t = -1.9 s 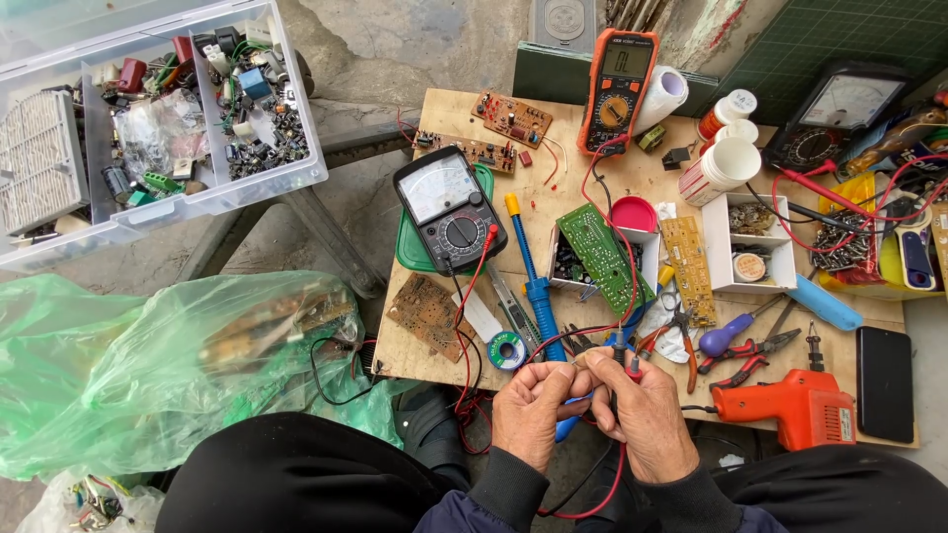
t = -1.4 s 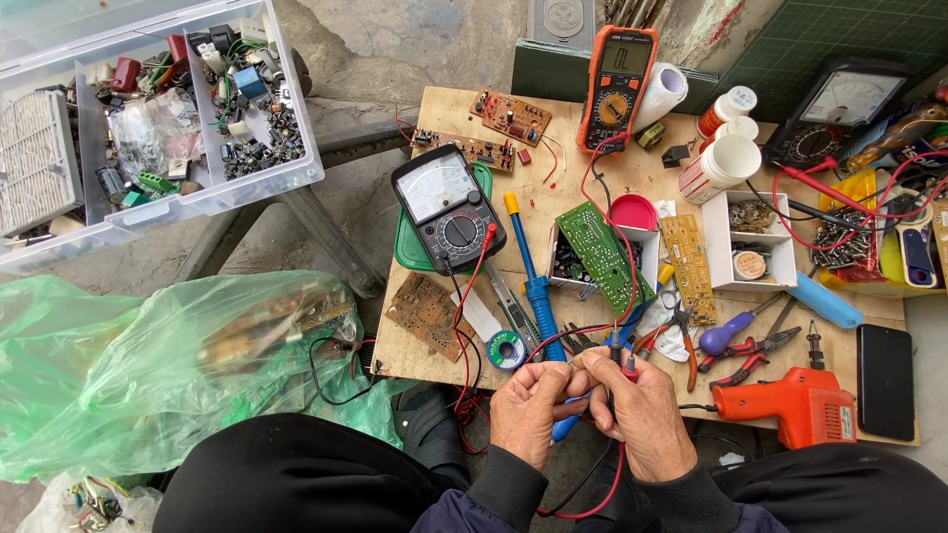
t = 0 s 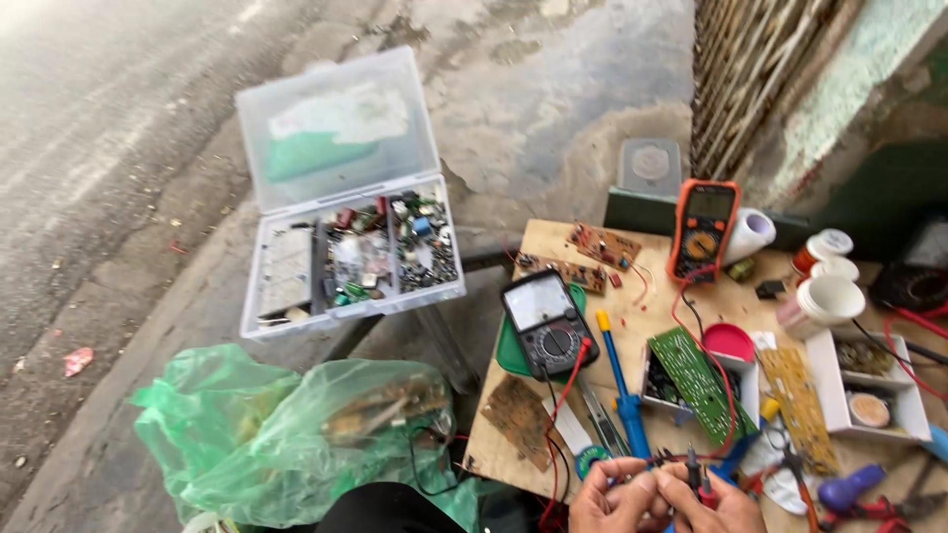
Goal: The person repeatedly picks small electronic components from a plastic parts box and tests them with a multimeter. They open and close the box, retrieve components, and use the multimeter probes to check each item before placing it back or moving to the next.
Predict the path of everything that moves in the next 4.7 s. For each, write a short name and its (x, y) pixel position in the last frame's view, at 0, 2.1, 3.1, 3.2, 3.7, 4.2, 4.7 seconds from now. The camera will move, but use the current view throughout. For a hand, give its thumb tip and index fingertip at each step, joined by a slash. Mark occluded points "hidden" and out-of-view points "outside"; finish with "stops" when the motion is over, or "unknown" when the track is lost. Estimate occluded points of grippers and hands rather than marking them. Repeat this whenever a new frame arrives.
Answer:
white ribbed plastic filter panel: (286, 269) (298, 266) (308, 234) (349, 218) (424, 216) (423, 227) (423, 227)
red multimeter probe: (707, 490) hidden (701, 374) (699, 374) (687, 374) (758, 370) (813, 378)
black multimeter probe: (692, 469) hidden (691, 356) (689, 355) (677, 354) (751, 346) (808, 350)
left hand: (651, 475)/(647, 469) (281, 279)/(280, 281) (309, 250)/(305, 256) (342, 239)/(341, 243) (458, 240)/(453, 243) (571, 334)/(566, 336) (632, 306)/(628, 310)

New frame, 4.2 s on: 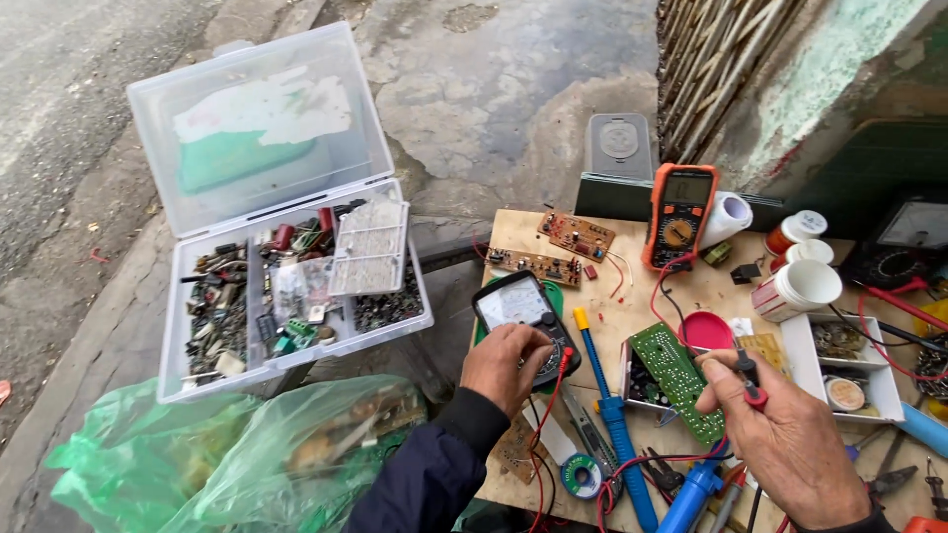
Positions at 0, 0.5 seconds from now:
red multimeter probe: (752, 391) (809, 395)
black multimeter probe: (744, 364) (802, 364)
left hand: (547, 348)/(542, 350) (606, 299)/(602, 303)
right hand: (710, 366)/(698, 387) (768, 357)/(745, 358)

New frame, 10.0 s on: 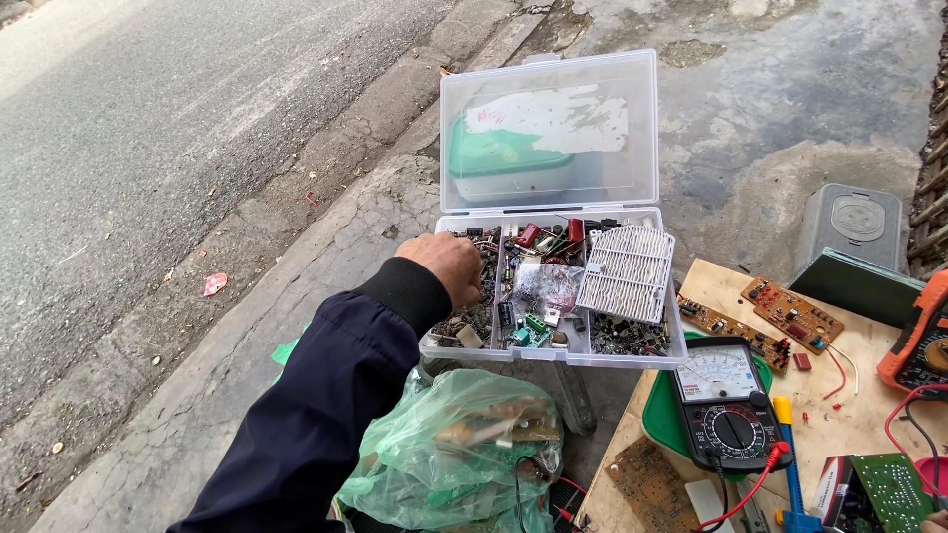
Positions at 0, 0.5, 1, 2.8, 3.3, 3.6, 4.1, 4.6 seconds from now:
tiny electronic component with wire leads: hidden hidden (477, 289) (855, 507) outside outside outside outside
left hand: (475, 290)/(475, 291) (479, 288)/(475, 287) (467, 273)/(464, 271) (841, 519)/(832, 500) outside outside outside outside

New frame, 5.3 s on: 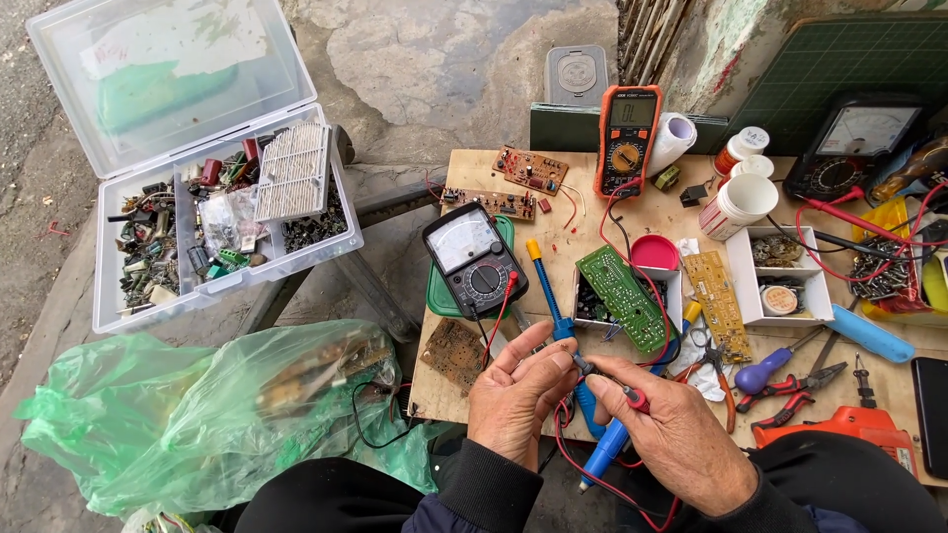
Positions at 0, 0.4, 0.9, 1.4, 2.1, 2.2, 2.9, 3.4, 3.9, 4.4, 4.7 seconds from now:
red multimeter probe: (633, 395) (632, 395) (670, 314) hidden hidden hidden hidden hidden hidden hidden hidden
black multimeter probe: (585, 367) (585, 369) (596, 385) hidden hidden hidden hidden hidden hidden hidden hidden
tiny electronic component with wire leads: (573, 346) (573, 348) (559, 342) (545, 340) (541, 333) (541, 331) (536, 330) (544, 332) (553, 336) stops
left hand: (565, 356)/(551, 328) (564, 358)/(550, 330) (545, 342)/(525, 316) (547, 340)/(522, 317) (545, 340)/(524, 316) (544, 339)/(523, 317) (550, 343)/(526, 323) (557, 347)/(534, 326) (566, 350)/(545, 327) stops
right hand: (595, 387)/(576, 362) (589, 386)/(563, 373) (618, 336)/(661, 263) (563, 356)/(538, 316) (562, 351)/(536, 319) (562, 356)/(541, 322) (562, 364)/(548, 332) (573, 359)/(554, 324) (590, 362)/(575, 339) stops

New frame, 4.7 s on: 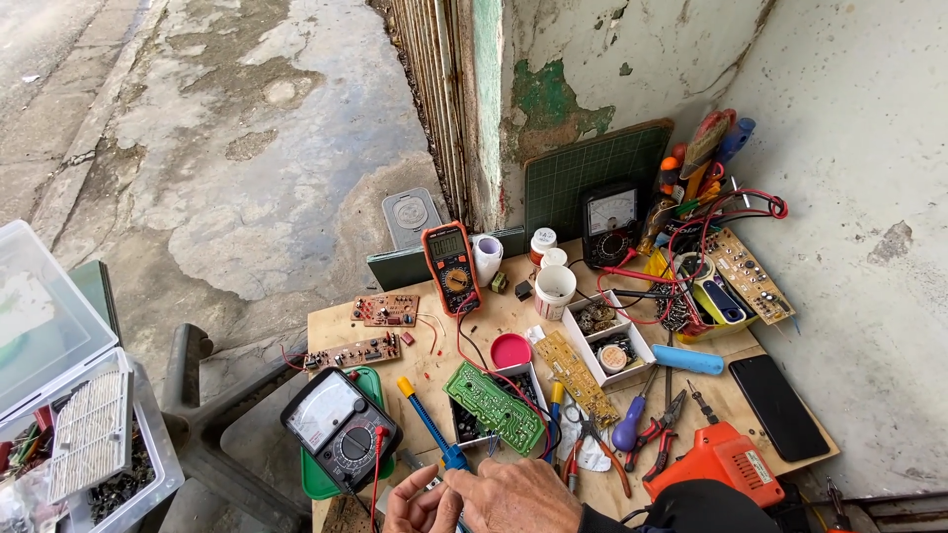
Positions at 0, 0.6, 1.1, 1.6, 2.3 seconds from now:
left hand: (457, 488)/(434, 470) (459, 490)/(434, 471) (459, 490)/(437, 473) (460, 492)/(437, 473) (435, 480)/(417, 466)
right hand: (471, 498)/(450, 475) (470, 498)/(456, 476) (471, 498)/(455, 476) (469, 498)/(453, 475) (461, 487)/(462, 452)

